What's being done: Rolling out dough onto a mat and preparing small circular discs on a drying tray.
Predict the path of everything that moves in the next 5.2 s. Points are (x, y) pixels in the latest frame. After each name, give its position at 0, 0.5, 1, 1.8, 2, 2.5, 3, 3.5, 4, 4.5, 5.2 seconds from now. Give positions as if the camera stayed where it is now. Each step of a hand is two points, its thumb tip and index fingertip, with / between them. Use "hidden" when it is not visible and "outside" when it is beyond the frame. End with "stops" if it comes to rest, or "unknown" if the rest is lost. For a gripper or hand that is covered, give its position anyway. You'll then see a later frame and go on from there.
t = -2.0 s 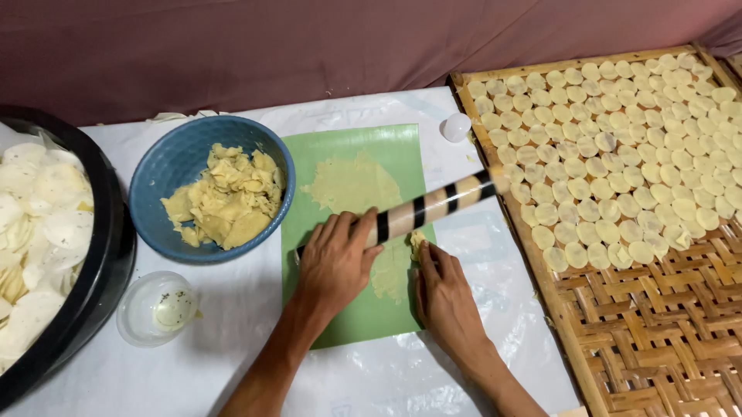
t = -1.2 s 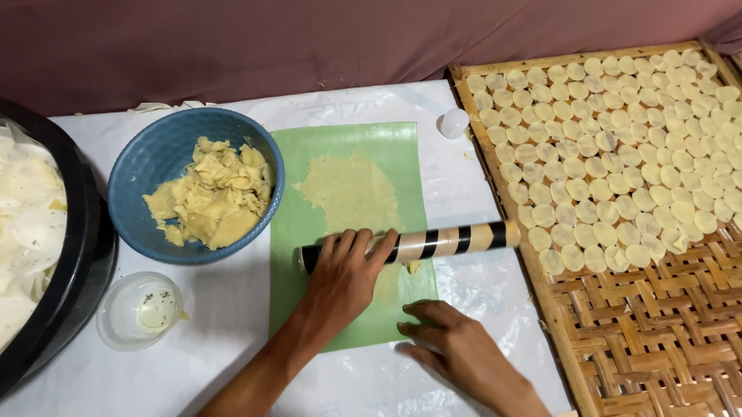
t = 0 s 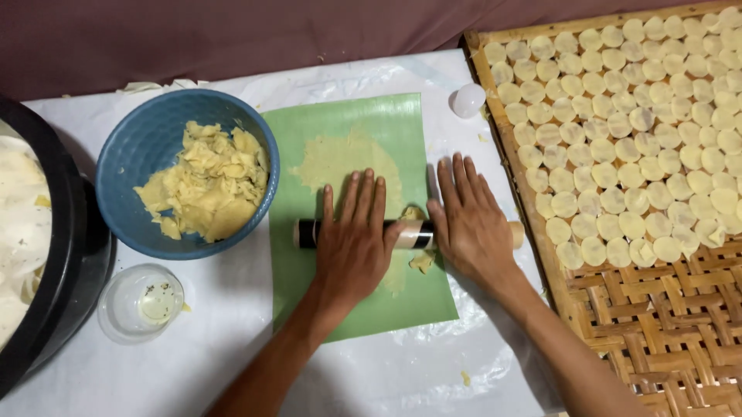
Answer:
black-striped wooden rolling pin: (408, 234) (396, 221) (397, 224) (405, 253) (399, 238) (399, 258) (396, 257) (397, 261) (401, 310) (394, 279) (402, 295)
small dough lump: (412, 215) (422, 266) (415, 243) (416, 212) stops
left hand: (404, 223)/(382, 179) (378, 252)/(364, 211) (382, 255)/(369, 215) (397, 286)/(395, 239) (396, 219)/(383, 181) (401, 275)/(382, 230) (402, 262)/(380, 214) (396, 222)/(367, 179) (402, 353)/(388, 299) (383, 296)/(380, 261) (405, 338)/(383, 283)
right hand: (428, 203)/(441, 163) (439, 286)/(437, 267) (419, 245)/(422, 246) (422, 238)/(443, 189) (417, 216)/(432, 177) (426, 249)/(443, 201) (424, 251)/(445, 202) (428, 212)/(446, 171) (448, 334)/(466, 285) (453, 260)/(461, 244) (439, 321)/(461, 266)

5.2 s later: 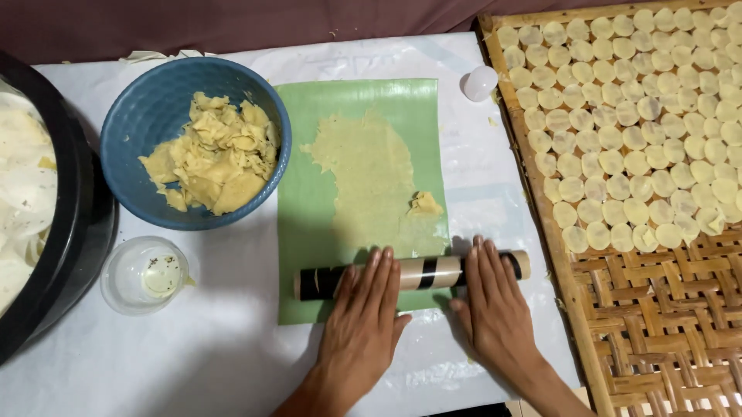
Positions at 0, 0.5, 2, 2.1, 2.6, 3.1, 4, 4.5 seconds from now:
black-striped wooden rolling pin: (412, 275) (395, 255) (408, 199) (405, 192) (411, 209) (411, 181) (399, 183) (404, 199)
left hand: (413, 317)/(394, 262) (390, 273)/(377, 233) (409, 209)/(391, 164) (407, 184)/(384, 144) (413, 239)/(394, 187) (417, 152)/(394, 109) (391, 201)/(392, 165) (416, 180)/(392, 142)
right hand: (447, 301)/(471, 248) (467, 298)/(456, 304) (443, 183)/(453, 142) (441, 161)/(450, 132) (452, 212)/(465, 167) (443, 148)/(455, 110) (441, 142)/(439, 126) (444, 177)/(452, 137)

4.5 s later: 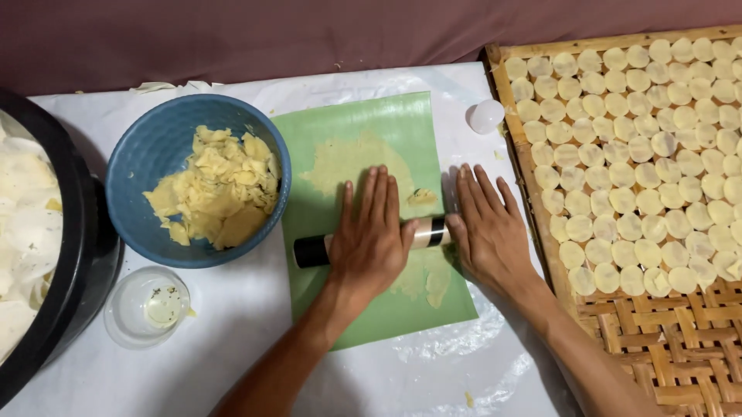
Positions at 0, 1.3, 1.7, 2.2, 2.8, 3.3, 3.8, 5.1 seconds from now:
black-striped wooden rolling pin: (405, 236) (393, 217) (393, 219) (393, 217) (401, 233) (401, 244) (408, 293) (400, 301)
left hand: (417, 217)/(393, 176) (394, 174)/(368, 138) (396, 185)/(365, 139) (394, 189)/(362, 146) (404, 212)/(372, 170) (406, 217)/(371, 172) (410, 331)/(392, 281) (378, 320)/(372, 284)
right hand: (447, 215)/(457, 172) (428, 159)/(444, 131) (429, 166)/(448, 128) (433, 175)/(450, 134) (433, 201)/(451, 158) (435, 207)/(452, 164) (452, 312)/(458, 273) (442, 368)/(439, 354)

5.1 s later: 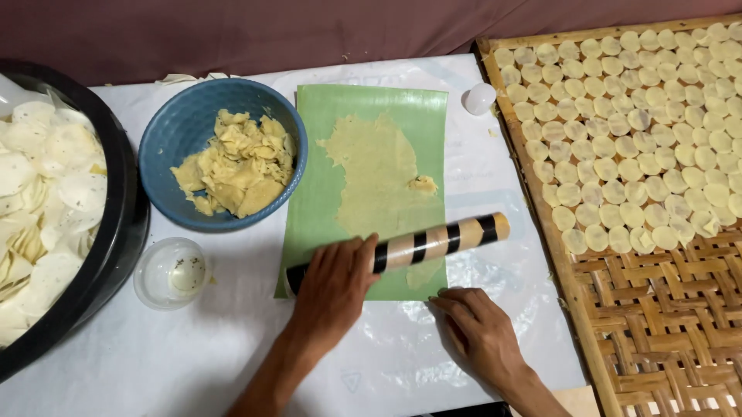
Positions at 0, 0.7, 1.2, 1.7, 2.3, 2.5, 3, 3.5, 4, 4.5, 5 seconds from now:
black-striped wooden rolling pin: (399, 253) (399, 228) (406, 230) (407, 265) (356, 203) (352, 201) (351, 202) (348, 201) (349, 201) (355, 202) (391, 227)
thin rolled dough sheet: (381, 190) (381, 190) (381, 190) (381, 190) (381, 190) (381, 190) (397, 196) (393, 194) (386, 198) stops
left hand: (378, 272)/(374, 236) (396, 221)/(378, 179) (411, 229)/(385, 181) (385, 280)/(385, 246) (351, 228)/(330, 202) (346, 223)/(325, 201) (347, 222)/(326, 202) (345, 221)/(323, 198) (345, 221)/(322, 200) (343, 231)/(324, 199) (389, 234)/(373, 203)
right hand: (438, 315)/(435, 301) (428, 216)/(449, 174) (435, 226)/(454, 182) (438, 314)/(433, 295) (457, 241)/(461, 225) (454, 256)/(469, 236) (457, 204)/(446, 220) (462, 222)/(454, 225) (429, 238)/(425, 231) (403, 274)/(412, 236) (431, 273)/(441, 262)

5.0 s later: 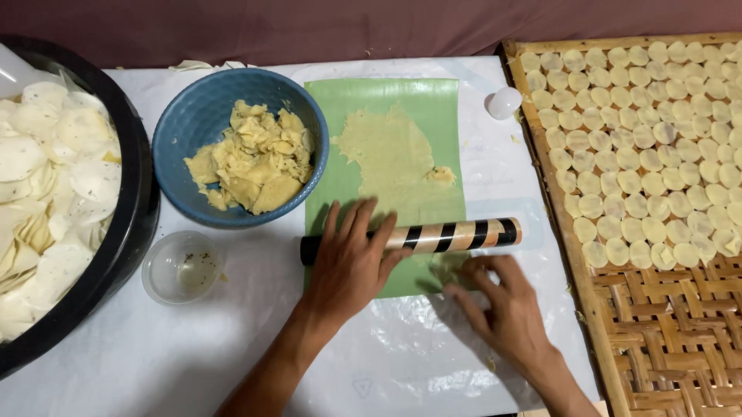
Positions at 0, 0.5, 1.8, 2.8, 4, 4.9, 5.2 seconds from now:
black-striped wooden rolling pin: (410, 241) (408, 279) (393, 194) (435, 216) (435, 256) (427, 216) (432, 190)
green mat: (384, 186) (384, 186) (398, 185) (399, 232) (398, 240) (376, 244) (376, 244)
thin rolled dough sheet: (399, 186) (399, 186) (421, 202) (427, 240) (413, 223) (401, 254) (401, 254)
left hand: (408, 249)/(392, 215) (394, 306)/(386, 259) (369, 228)/(354, 191) (428, 219)/(428, 191) (418, 266)/(425, 233) (427, 198)/(408, 162) (438, 147)/(408, 105)
right hand: (449, 290)/(460, 278) (443, 330)/(444, 308) (445, 292)/(425, 307) (475, 215)/(479, 183) (440, 138)/(439, 115) (447, 194)/(452, 164) (461, 132)/(473, 106)

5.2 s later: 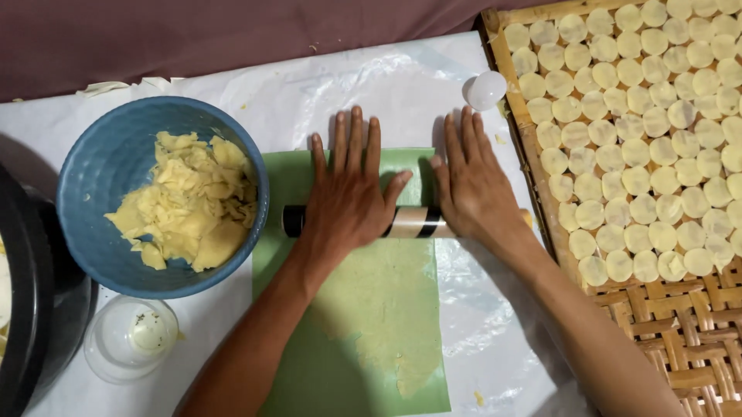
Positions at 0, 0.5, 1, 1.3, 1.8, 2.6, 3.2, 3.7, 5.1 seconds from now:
black-striped wooden rolling pin: (407, 221) (399, 216) (408, 253) (411, 249) (401, 181) (403, 192) (410, 183) (407, 196) (414, 198)
left hand: (408, 172)/(372, 122) (397, 216)/(385, 177) (383, 247)/(391, 232) (381, 262)/(375, 226) (385, 137)/(358, 92) (357, 198)/(352, 175) (366, 197)/(361, 183) (366, 209)/(368, 177) (375, 214)/(369, 186)
right hand: (433, 156)/(448, 116) (462, 150)/(454, 129) (452, 277)/(458, 246) (443, 268)/(453, 227) (440, 130)/(454, 94) (248, 174)/(254, 169) (238, 177)/(237, 157) (258, 185)/(260, 175) (433, 278)/(435, 259)

